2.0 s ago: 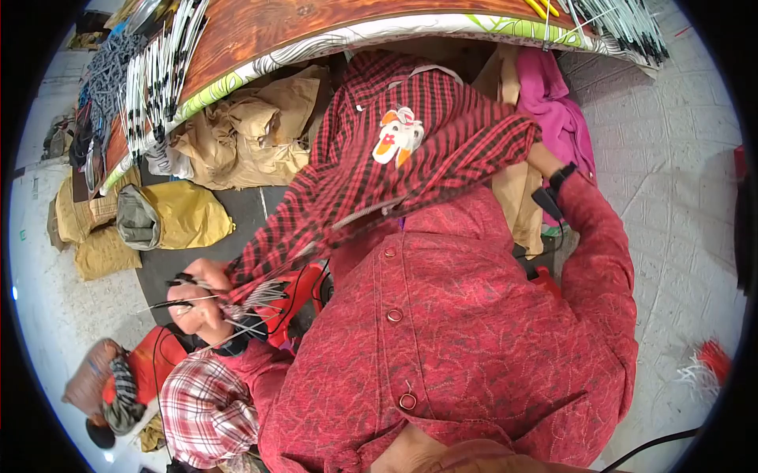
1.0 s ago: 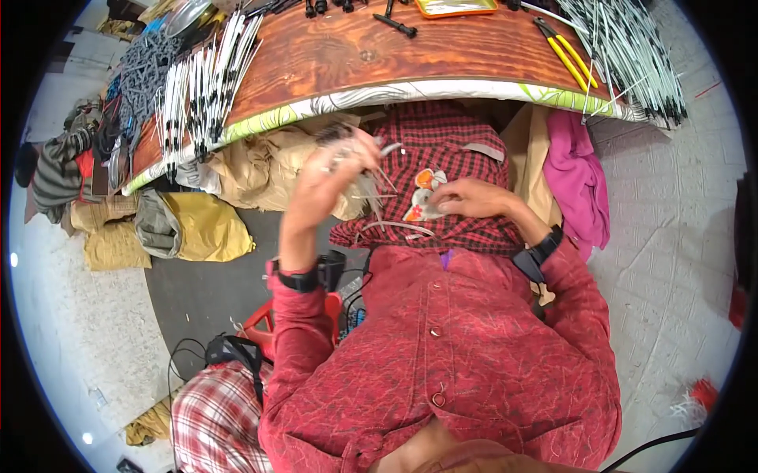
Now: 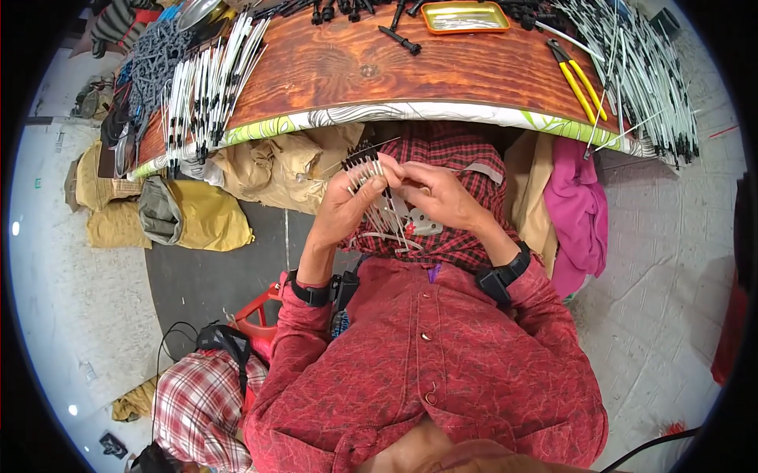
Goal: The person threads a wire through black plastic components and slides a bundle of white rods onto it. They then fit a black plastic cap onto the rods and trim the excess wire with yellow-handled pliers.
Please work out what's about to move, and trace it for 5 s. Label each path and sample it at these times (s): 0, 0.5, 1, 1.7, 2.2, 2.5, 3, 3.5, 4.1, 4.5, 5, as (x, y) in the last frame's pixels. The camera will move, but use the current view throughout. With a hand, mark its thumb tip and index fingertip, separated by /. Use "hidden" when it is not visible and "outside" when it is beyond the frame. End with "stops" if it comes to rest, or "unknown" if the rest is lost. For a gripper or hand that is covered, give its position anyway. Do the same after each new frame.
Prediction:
bundle of white rods with black tips: (375, 189) (395, 197) (392, 199) (390, 198) (384, 197) (386, 194) (387, 206) (373, 198) (367, 202) (371, 204) (379, 214)
thin metal wire: (374, 147) hidden hidden hidden hidden hidden (353, 214) (340, 214) (339, 216) (339, 219) (353, 235)
left hand: (386, 181)/(396, 188) (412, 204)/(419, 205) (410, 209)/(419, 205) (410, 212)/(414, 203) (407, 213)/(413, 201) (406, 209)/(410, 198) (400, 206)/(407, 196) (397, 202)/(411, 197) (388, 207)/(406, 202) (393, 208)/(412, 205) (399, 219)/(417, 209)
right hand: (403, 191)/(393, 175) (434, 170)/(398, 147) (437, 176)/(399, 164) (419, 197)/(414, 186) (407, 191)/(389, 169) (403, 181)/(386, 163) (388, 190)/(369, 176) (454, 44)/(447, 39) (471, 20)/(474, 18) (468, 15)/(471, 12) (437, 141)/(418, 142)

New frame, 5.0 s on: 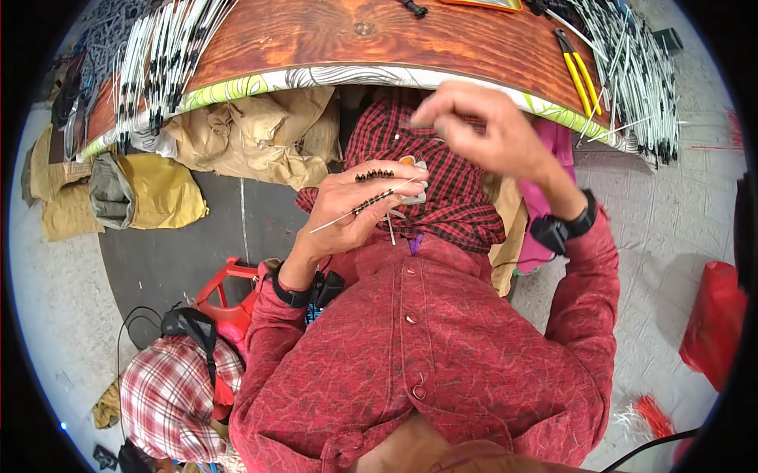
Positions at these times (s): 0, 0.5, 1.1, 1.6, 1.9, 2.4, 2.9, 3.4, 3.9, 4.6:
bundle of white rods with black tips: (374, 193) (372, 184) (371, 183) (373, 179) (373, 175) stops
thin metal wire: (343, 216) (340, 208) (339, 206) (342, 204) (343, 200) (346, 199) (347, 196) (330, 192) (336, 185) (338, 185)
left hand: (398, 199)/(418, 188) (397, 193)/(416, 182) (397, 193)/(414, 182) (396, 189)/(413, 179) (396, 184)/(411, 172) (401, 186)/(413, 175) (403, 185)/(415, 173) (392, 185)/(403, 175) (397, 174)/(408, 166) (402, 181)/(408, 171)
right hand: (445, 114)/(424, 113) (440, 160)/(406, 158) (437, 161)/(404, 158) (434, 166)/(405, 156) (427, 164)/(398, 149) (437, 157)/(411, 147) (424, 162)/(412, 151) (419, 159)/(404, 145) (420, 152)/(408, 138) (412, 156)/(399, 146)

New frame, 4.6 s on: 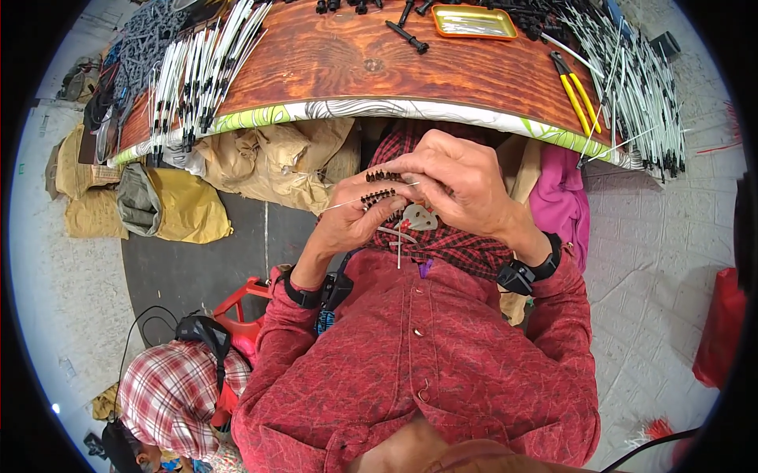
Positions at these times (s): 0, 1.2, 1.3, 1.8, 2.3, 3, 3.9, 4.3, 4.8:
bundle of white rods with black tips: (380, 193) (383, 193) (383, 193) (385, 196) (383, 193) (382, 196) (360, 195) stops
thin metal wire: (348, 203) (349, 205) (349, 205) (354, 209) (356, 210) (352, 210) (324, 203) stops
left hand: (405, 201)/(411, 193) (406, 204)/(416, 197) (405, 204)/(414, 197) (408, 209)/(417, 203) (404, 205)/(410, 194) (408, 208)/(409, 202) (381, 204)/(386, 198) (388, 205)/(393, 203) (390, 209)/(397, 212)
right hand: (412, 178)/(399, 169) (413, 177)/(397, 167) (411, 179)/(397, 169) (410, 183)/(400, 172) (405, 180)/(397, 169) (402, 181)/(394, 170) (388, 180)/(375, 166) (388, 179)/(377, 164) (405, 178)/(401, 165)

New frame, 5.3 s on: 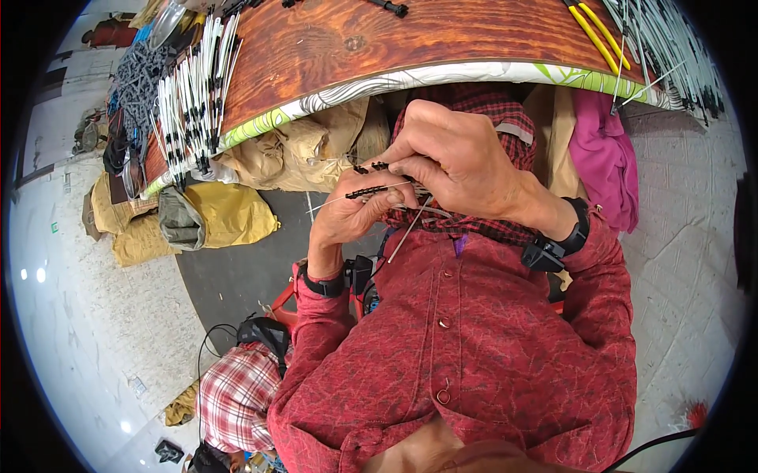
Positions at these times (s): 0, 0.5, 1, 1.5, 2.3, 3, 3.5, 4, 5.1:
bundle of white rods with black tips: (371, 189) (366, 188) (370, 182) (369, 181) (385, 167) (361, 147) (342, 129) (321, 151) (333, 191)
thin metal wire: (335, 201) (331, 200) (334, 194) (333, 194) (331, 162) hidden hidden (293, 150) (275, 185)
thin metal wire: hidden hidden hidden hidden (441, 122) (405, 114) (397, 108) (372, 126) hidden
left hand: (402, 197)/(409, 201) (399, 192)/(410, 191) (398, 180)/(406, 173) (397, 176)/(398, 168) (391, 153)/(404, 136) (367, 140)/(383, 127) (354, 132)/(369, 123) (330, 147)/(353, 139) (321, 191)/(341, 182)
right hand: (402, 166)/(396, 154) (403, 161)/(377, 151) (405, 153)/(380, 146) (400, 152)/(378, 146) (451, 51)/(440, 27) outside outside outside (343, 135)/(322, 138)

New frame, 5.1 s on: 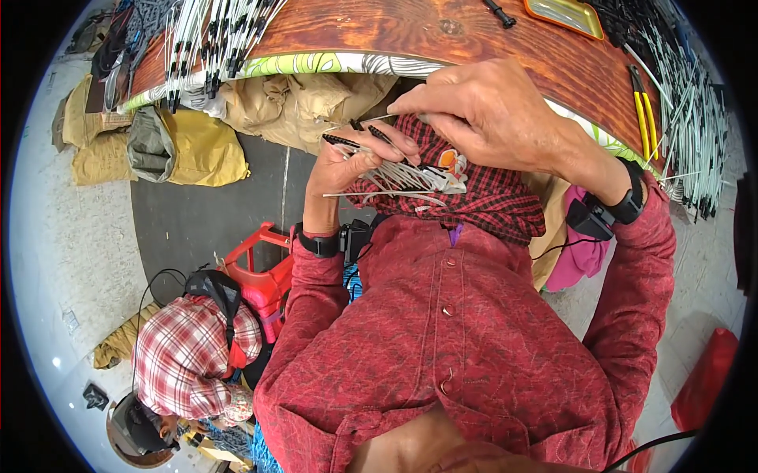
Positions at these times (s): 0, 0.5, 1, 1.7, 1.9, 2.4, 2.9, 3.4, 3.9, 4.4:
bundle of white rods with black tips: (385, 167) (391, 162) (431, 158) (393, 165) (385, 168) (380, 165) (382, 164) (385, 166) (416, 162) (394, 152)
thin metal wire: (317, 137) (329, 136) (390, 140) (330, 130) hidden hidden hidden hidden hidden hidden
thin metal wire: hidden hidden (497, 177) (429, 194) (408, 200) (402, 206) (405, 205) (409, 209) hidden hidden
short metal pin: (381, 117) (379, 118) (434, 128) (450, 110) (446, 118) (382, 122) (386, 120) (388, 126) (408, 116) (444, 113)
left hand: (374, 163)/(395, 160) (392, 157)/(413, 155) (449, 165)/(458, 171) (387, 152)/(403, 160) (382, 170)/(393, 179) (380, 172)/(388, 183) (383, 174)/(391, 181) (382, 174)/(395, 187) (416, 171)/(424, 176) (388, 136)/(397, 142)
right hand: (432, 116)/(404, 109) (436, 128)/(413, 114) (489, 156)/(456, 139) (497, 125)/(465, 108) (490, 134)/(458, 116) (438, 125)/(407, 114) (442, 121)/(412, 110) (449, 129)/(412, 117) (448, 124)/(422, 124) (476, 126)/(470, 124)

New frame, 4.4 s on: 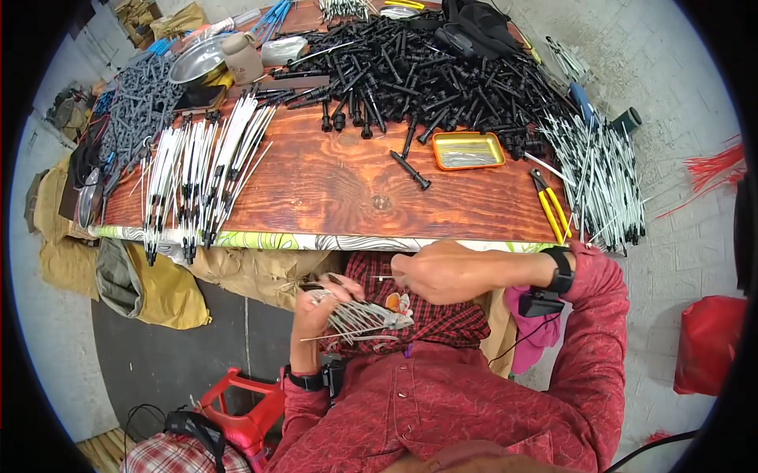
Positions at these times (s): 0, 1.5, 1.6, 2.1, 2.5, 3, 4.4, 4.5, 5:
bundle of white rods with black tips: (352, 313) (381, 327) (386, 334) stops
left hand: (345, 302)/(352, 304) (399, 325)/(410, 318) (404, 333)/(414, 324) (404, 335)/(407, 327) (406, 337)/(412, 331) (402, 334)/(406, 327) stops
right hand: (411, 282)/(406, 280) (426, 321)/(421, 301) (423, 331)/(418, 311) (409, 324)/(399, 315) (405, 321)/(395, 314) (400, 321)/(390, 314) stops

